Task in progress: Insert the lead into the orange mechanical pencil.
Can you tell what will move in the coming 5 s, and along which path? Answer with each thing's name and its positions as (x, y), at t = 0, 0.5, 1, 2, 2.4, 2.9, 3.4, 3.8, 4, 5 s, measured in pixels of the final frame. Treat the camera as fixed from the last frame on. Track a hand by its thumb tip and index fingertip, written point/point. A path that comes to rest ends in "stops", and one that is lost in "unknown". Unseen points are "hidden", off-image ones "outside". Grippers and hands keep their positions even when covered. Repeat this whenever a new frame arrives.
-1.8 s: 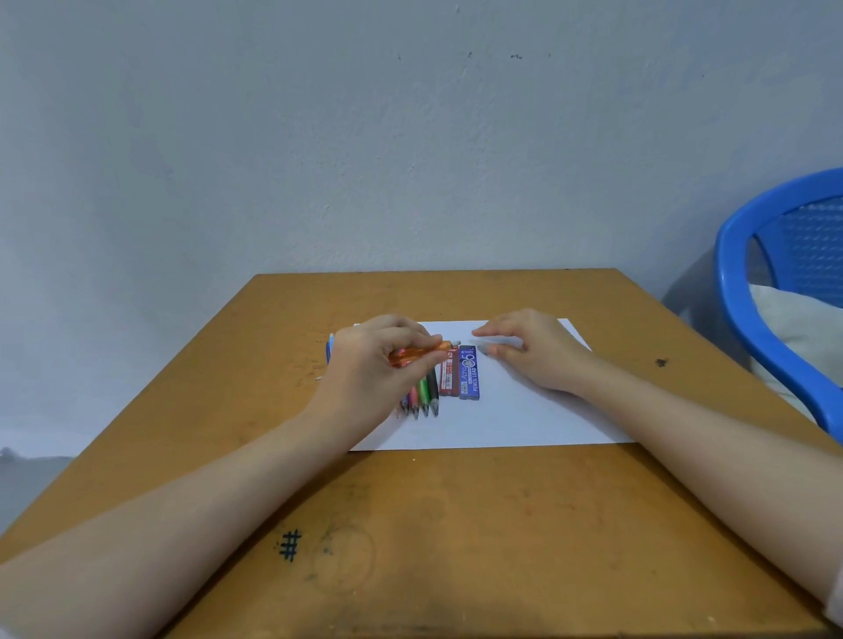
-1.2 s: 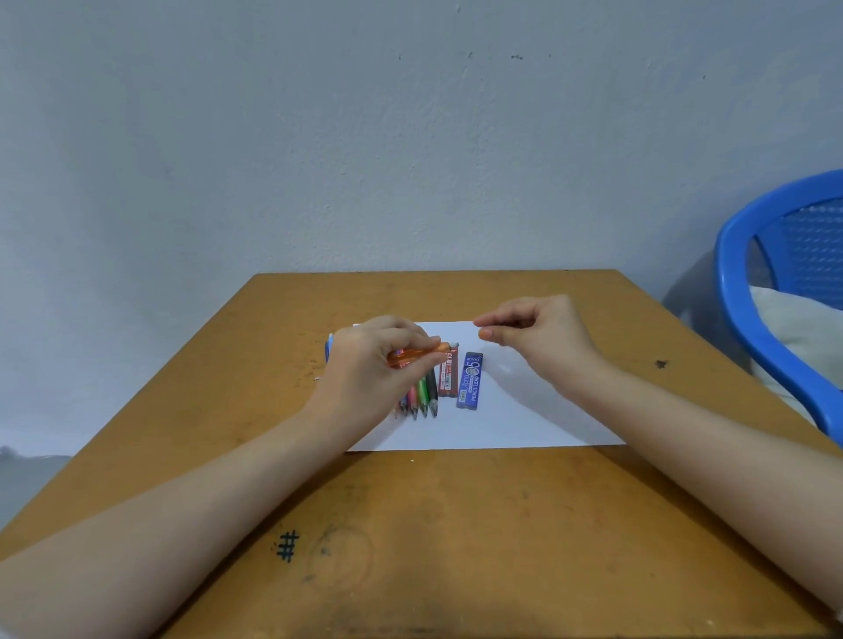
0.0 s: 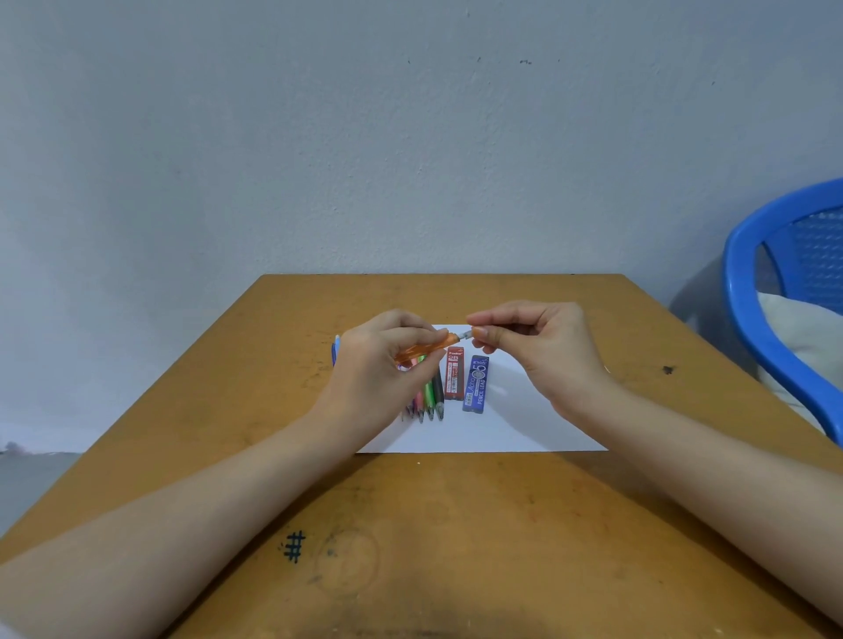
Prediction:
orange mechanical pencil: (421, 350) (424, 359) (443, 344) (533, 350) (533, 353) (533, 353) (511, 339) (499, 311) (530, 305) (557, 356)
orange pencil's small cap: (466, 335) (465, 343) (487, 299) (574, 291) (575, 294) (573, 295) (542, 282) (513, 246) (517, 250) hidden
left hand: (441, 349)/(445, 328) (444, 357)/(445, 344) (445, 353)/(457, 325) (462, 335)/(519, 429) (461, 331)/(521, 439) (463, 333)/(522, 442) (489, 385)/(508, 427) (474, 368)/(487, 387) (441, 351)/(457, 341) (420, 364)/(405, 329)
right hand: (475, 332)/(470, 319) (468, 338)/(465, 327) (485, 309)/(478, 306) (559, 281)/(572, 322) (561, 287)/(576, 323) (561, 287)/(575, 322) (542, 267)/(524, 293) (487, 314)/(472, 300) (513, 307)/(509, 292) (532, 358)/(555, 348)

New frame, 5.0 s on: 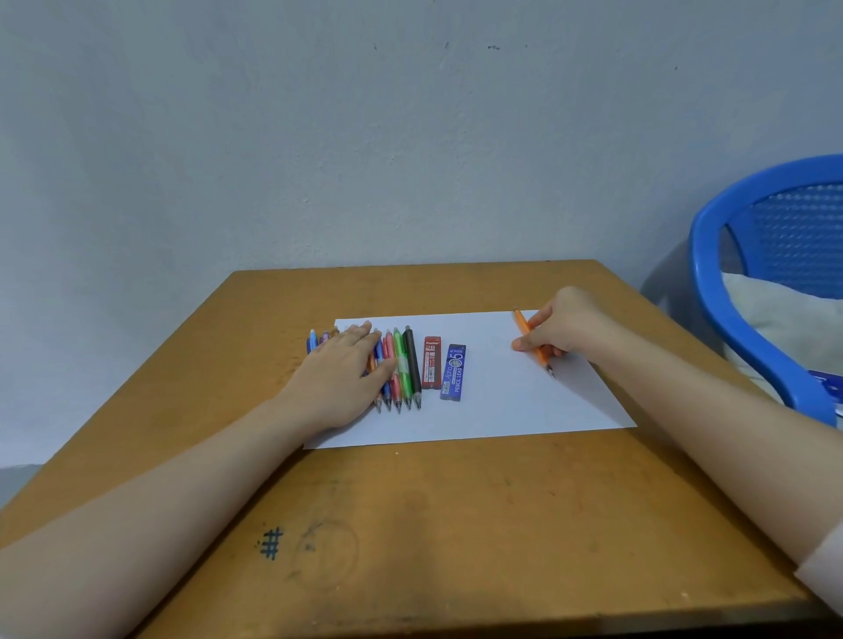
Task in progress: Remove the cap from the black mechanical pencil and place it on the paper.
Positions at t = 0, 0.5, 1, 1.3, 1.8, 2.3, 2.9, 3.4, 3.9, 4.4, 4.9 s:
black mechanical pencil: (414, 366) (414, 366) (414, 366) (414, 366) (414, 366) (416, 365) (403, 328) (396, 343) (380, 348) (375, 351) (379, 360)
black pencil's small cap: hidden hidden hidden hidden hidden hidden (423, 276) (437, 320) (434, 329) (483, 365) (480, 365)
left hand: (397, 354)/(381, 320) (396, 354)/(380, 320) (398, 353)/(381, 320) (410, 345)/(400, 309) (412, 376)/(404, 320) (422, 376)/(419, 324) (418, 317)/(423, 279) (406, 346)/(415, 328) (397, 353)/(406, 328) (390, 353)/(397, 335) (398, 364)/(405, 350)
right hand: (508, 344)/(530, 333) (493, 330)/(509, 302) (422, 369)/(419, 327) (421, 375)/(419, 333) (420, 376)/(420, 334) (420, 375)/(421, 334) (434, 352)/(427, 321) (443, 326)/(429, 309) (443, 326)/(435, 325) (481, 360)/(486, 367) (474, 358)/(463, 345)

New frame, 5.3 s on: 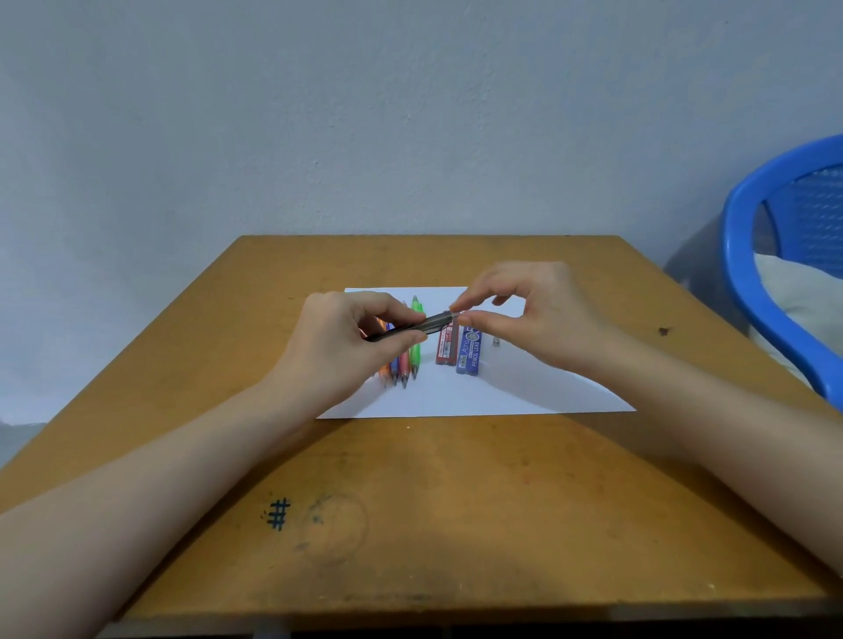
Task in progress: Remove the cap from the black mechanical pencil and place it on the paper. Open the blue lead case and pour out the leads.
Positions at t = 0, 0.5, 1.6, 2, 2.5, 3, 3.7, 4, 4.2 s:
black mechanical pencil: (403, 331) (398, 330) (409, 318) (439, 336) (537, 345) (528, 370) (531, 377) stops
small pencil eraser plug: (456, 314) (514, 324) (498, 352) stops
left hand: (418, 336)/(426, 318) (417, 335)/(422, 318) (414, 331)/(433, 284) (452, 343)/(458, 291) (417, 331)/(418, 301) (415, 343)/(410, 304) stops
right hand: (459, 316)/(451, 306) (520, 317)/(516, 323) (463, 295)/(462, 274) (462, 286)/(460, 265) (522, 294)/(519, 290) (520, 328)/(514, 330) (474, 309)/(477, 290) (455, 364)/(470, 298) (451, 367)/(461, 299)

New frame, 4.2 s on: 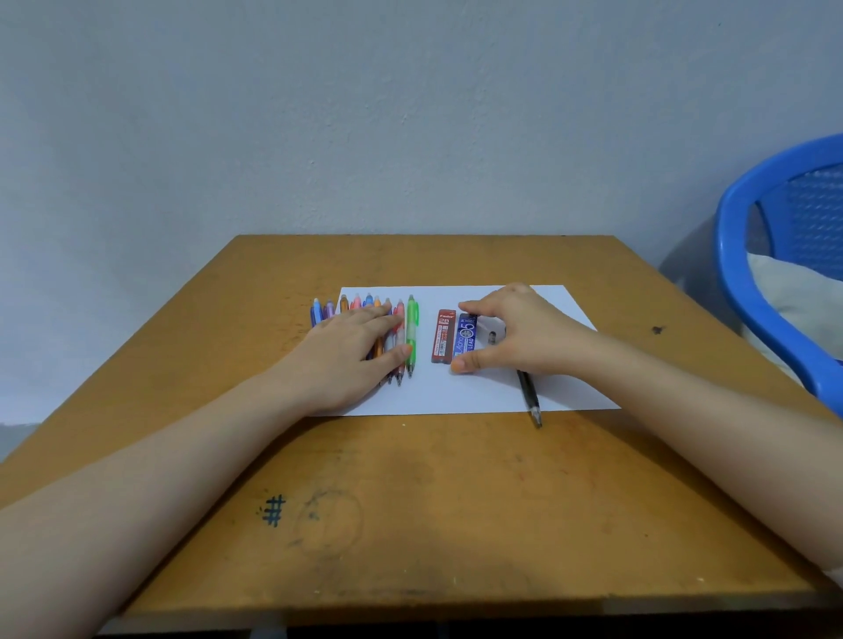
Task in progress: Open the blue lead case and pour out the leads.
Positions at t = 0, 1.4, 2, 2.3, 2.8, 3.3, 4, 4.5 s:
blue lead case: (465, 341) (419, 294) (414, 297) (417, 295) (480, 260) (461, 291) stops
left hand: (411, 343)/(406, 302) (419, 310)/(413, 275) (401, 313)/(405, 279) (407, 312)/(410, 279) (420, 306)/(425, 292) (372, 258)/(431, 295) (364, 266)/(433, 304) (365, 269)/(435, 309)
right hand: (447, 366)/(457, 298) (459, 299)/(455, 260) (465, 302)/(451, 273) (472, 294)/(449, 269) (482, 260)/(483, 244) (480, 284)/(446, 256) (477, 286)/(449, 240) (494, 285)/(440, 267)

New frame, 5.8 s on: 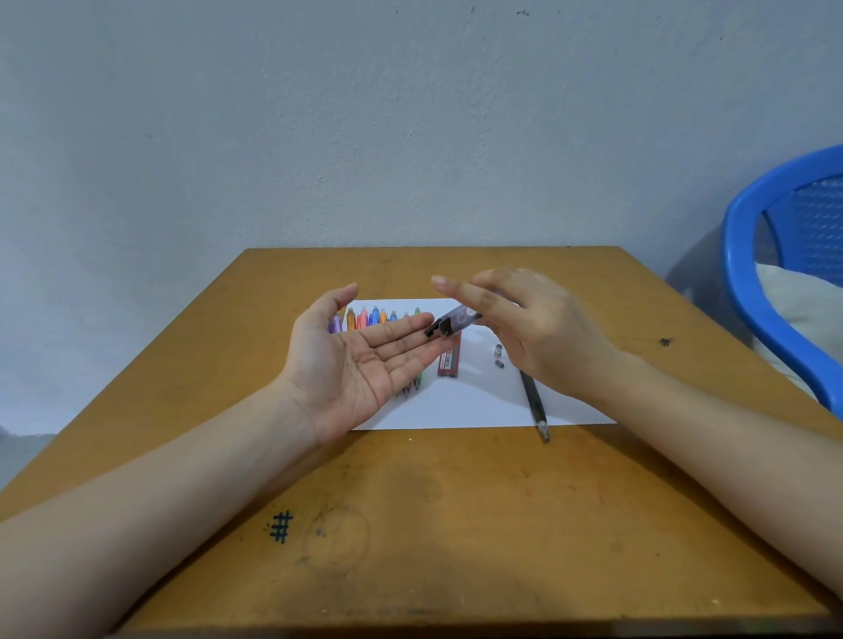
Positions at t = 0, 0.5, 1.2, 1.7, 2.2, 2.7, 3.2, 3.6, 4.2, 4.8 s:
blue lead case: (464, 316) (470, 303) (467, 304) (465, 308) (469, 302) (476, 296) stops
thin pencil lead: hidden hidden (430, 323) (428, 327) (429, 323) (426, 310) (424, 310) (409, 291) (393, 316) (394, 320)
left hand: (370, 288)/(435, 327) (425, 337)/(435, 334) (423, 330)/(423, 334) (421, 331)/(421, 336) (420, 329)/(421, 335) (420, 324)/(415, 314) (410, 308)/(412, 306) (375, 280)/(382, 272) (380, 292)/(386, 260) (382, 294)/(388, 265)
right hand: (488, 303)/(444, 269) (480, 297)/(457, 252) (475, 303)/(456, 252) (473, 307)/(449, 256) (474, 301)/(457, 248) (478, 303)/(466, 241) (472, 310)/(464, 247) (470, 316)/(466, 251) (470, 310)/(469, 240) (474, 302)/(476, 253)

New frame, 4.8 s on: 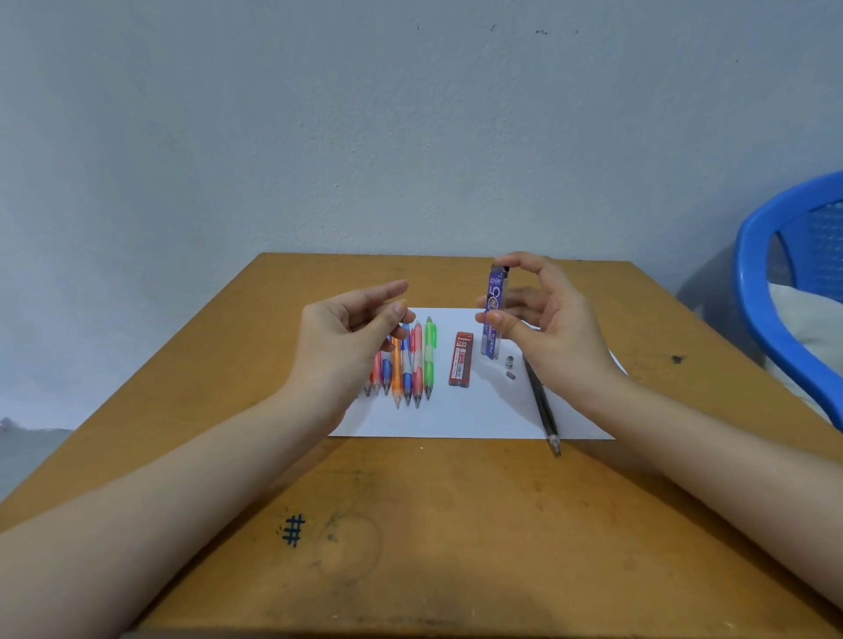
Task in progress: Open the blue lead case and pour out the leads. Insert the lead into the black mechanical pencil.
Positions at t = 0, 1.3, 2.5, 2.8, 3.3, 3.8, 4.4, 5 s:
black mechanical pencil: (541, 401) (541, 401) (541, 401) (550, 397) (540, 357) (503, 351) (493, 352) (494, 346)
blue lead case: (494, 311) (477, 367) (468, 361) stops
thin pencil lead: (410, 328) hidden hidden hidden (406, 315) (414, 310) (421, 313) (431, 317)
left hand: (399, 302)/(405, 275) (403, 306)/(410, 281) (404, 307)/(409, 285) (402, 306)/(409, 286) (390, 288)/(390, 267) (380, 279)/(377, 262) (389, 286)/(388, 271) (413, 306)/(419, 294)
right hand: (488, 313)/(493, 266) (468, 348)/(468, 319) (517, 371)/(516, 320) (530, 372)/(519, 330) (512, 338)/(496, 327) (483, 355)/(463, 336) (471, 355)/(455, 327) (470, 353)/(453, 326)

